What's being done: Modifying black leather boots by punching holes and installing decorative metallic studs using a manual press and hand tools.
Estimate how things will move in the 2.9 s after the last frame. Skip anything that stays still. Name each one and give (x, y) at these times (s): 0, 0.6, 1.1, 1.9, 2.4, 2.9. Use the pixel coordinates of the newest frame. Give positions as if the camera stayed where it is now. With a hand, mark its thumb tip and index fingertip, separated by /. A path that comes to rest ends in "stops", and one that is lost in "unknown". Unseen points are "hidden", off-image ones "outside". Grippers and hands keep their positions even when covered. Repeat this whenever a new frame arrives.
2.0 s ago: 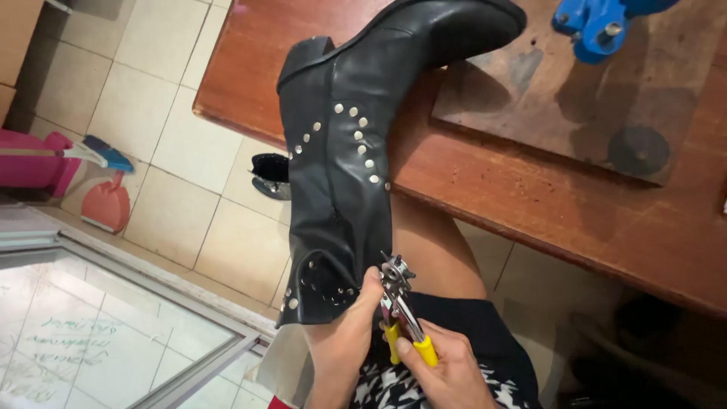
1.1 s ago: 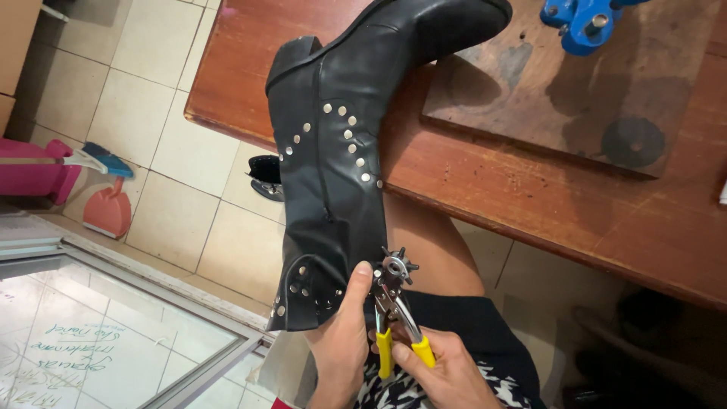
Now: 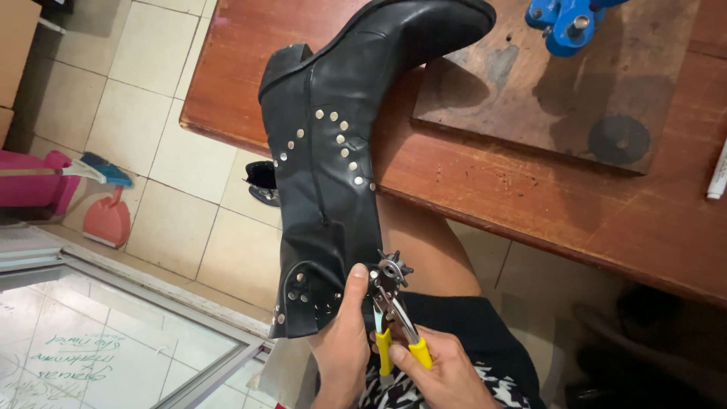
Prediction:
black studded leather boot: (329, 157) (334, 163) (341, 165) (271, 117) (180, 68) (239, 25)
yellow-handled hole punch pliers: (393, 312) (401, 312) (412, 315) (545, 328) (701, 315) outside
left hand: (356, 272)/(343, 265) (365, 279)/(363, 275) (382, 286)/(381, 286) (276, 257)/(259, 231) (137, 148)/(100, 122) (157, 51)/(162, 66)
right hand: (393, 346)/(380, 333) (383, 348)/(387, 338) (387, 344)/(384, 360) (534, 329)/(494, 290) unknown

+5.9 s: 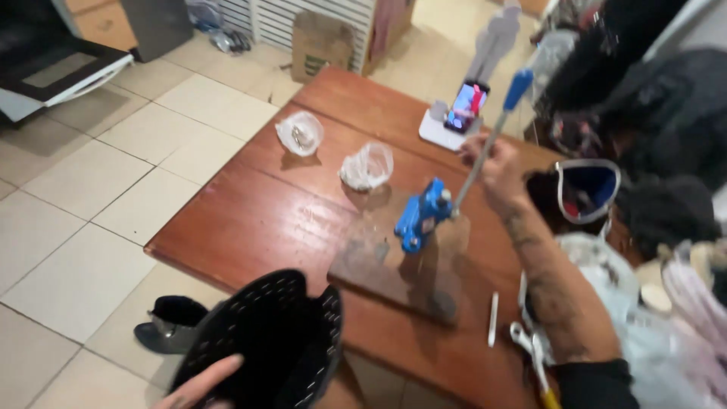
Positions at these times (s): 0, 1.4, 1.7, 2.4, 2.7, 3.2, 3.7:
black studded leather boot: (267, 347) outside outside outside outside outside outside
left hand: outside/(237, 387) outside outside outside stops
right hand: (484, 147)/(477, 149) outside unknown

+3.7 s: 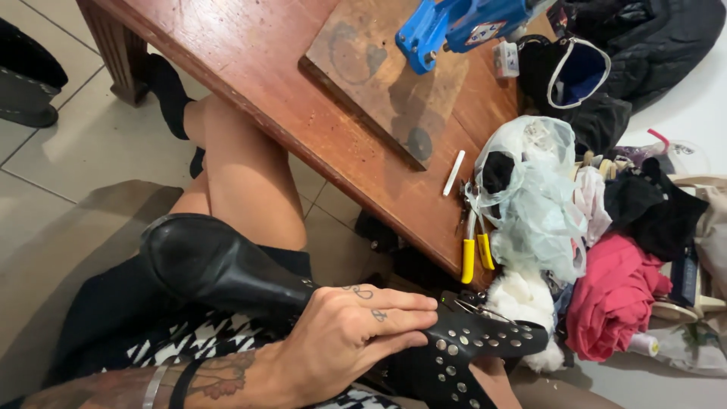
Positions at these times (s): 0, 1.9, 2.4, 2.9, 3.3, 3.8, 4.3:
black studded leather boot: (318, 301) hidden hidden (401, 238) (369, 300) (374, 310) (359, 310)
left hand: (420, 344)/(427, 318) outside outside (321, 205)/(342, 190) (354, 345)/(371, 324) (348, 351)/(360, 326) (322, 366)/(345, 333)

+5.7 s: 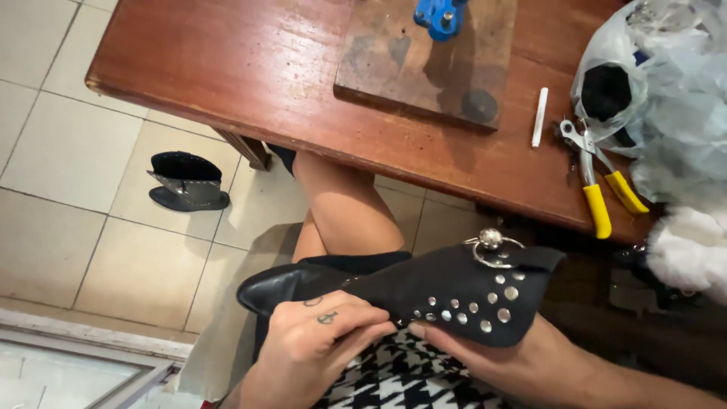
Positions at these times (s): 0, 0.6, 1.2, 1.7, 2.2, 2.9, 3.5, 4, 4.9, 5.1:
black studded leather boot: (409, 290) (437, 226) (433, 122) (428, 146) (436, 110) (434, 89) (436, 81) (434, 76) (434, 68) (434, 68)
blue hand press with lever: (441, 16) (441, 16) (441, 16) (441, 16) (441, 16) (441, 16) (441, 16) (441, 16) outside outside
left hand: (387, 326)/(377, 314) (425, 148)/(441, 69) (434, 37)/(432, 38) (437, 25)/(447, 12) outside outside (469, 10)/outside (468, 4)/outside (461, 2)/outside (461, 1)/outside
right hand: (422, 341)/(417, 323) (495, 209)/(473, 190) (496, 57)/(482, 53) (476, 45)/(473, 40) outside outside outside outside outside outside

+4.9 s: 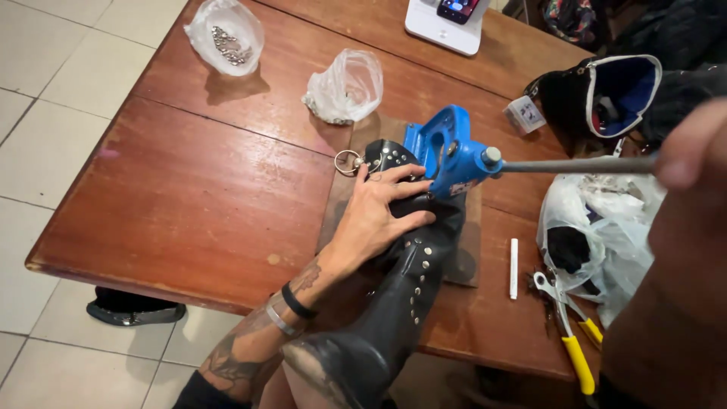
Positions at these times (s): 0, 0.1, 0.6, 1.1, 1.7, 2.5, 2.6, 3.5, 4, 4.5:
black studded leather boot: (403, 284) (403, 284) (399, 279) (403, 281) (403, 361) outside outside outside outside outside
blue hand press with lever: (454, 153) (450, 152) (444, 152) (451, 160) (429, 142) stops
left hand: (429, 221)/(430, 187) (428, 220)/(428, 187) (428, 218)/(428, 183) (429, 227)/(425, 178) (402, 352)/(353, 265) unknown
right hand: (711, 163)/(682, 185) (719, 274)/(683, 278) (580, 237)/(574, 220) outside (432, 389)/(408, 330) outside outside outside unknown

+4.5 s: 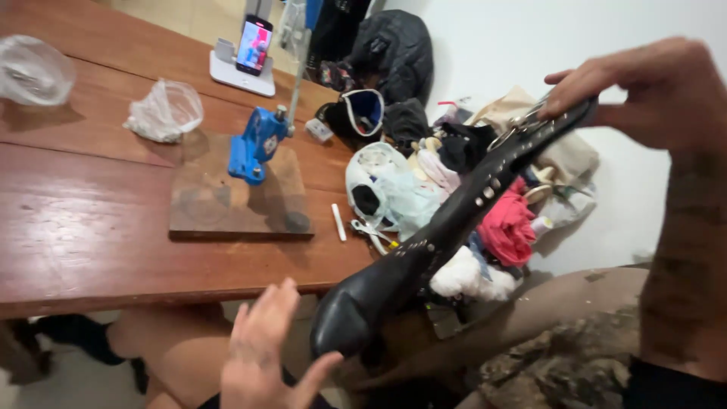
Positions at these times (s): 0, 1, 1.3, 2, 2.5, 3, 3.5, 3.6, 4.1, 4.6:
black studded leather boot: (437, 239) outside outside outside outside outside (4, 223) (9, 222) (1, 198) outside
left hand: (338, 349)/(293, 292) outside outside outside outside outside outside outside outside outside
right hand: (564, 114)/(554, 102) (231, 172)/(214, 147) (73, 148)/(35, 140) (49, 170)/outside (1, 157)/outside outside outside outside (21, 105)/outside (30, 89)/outside

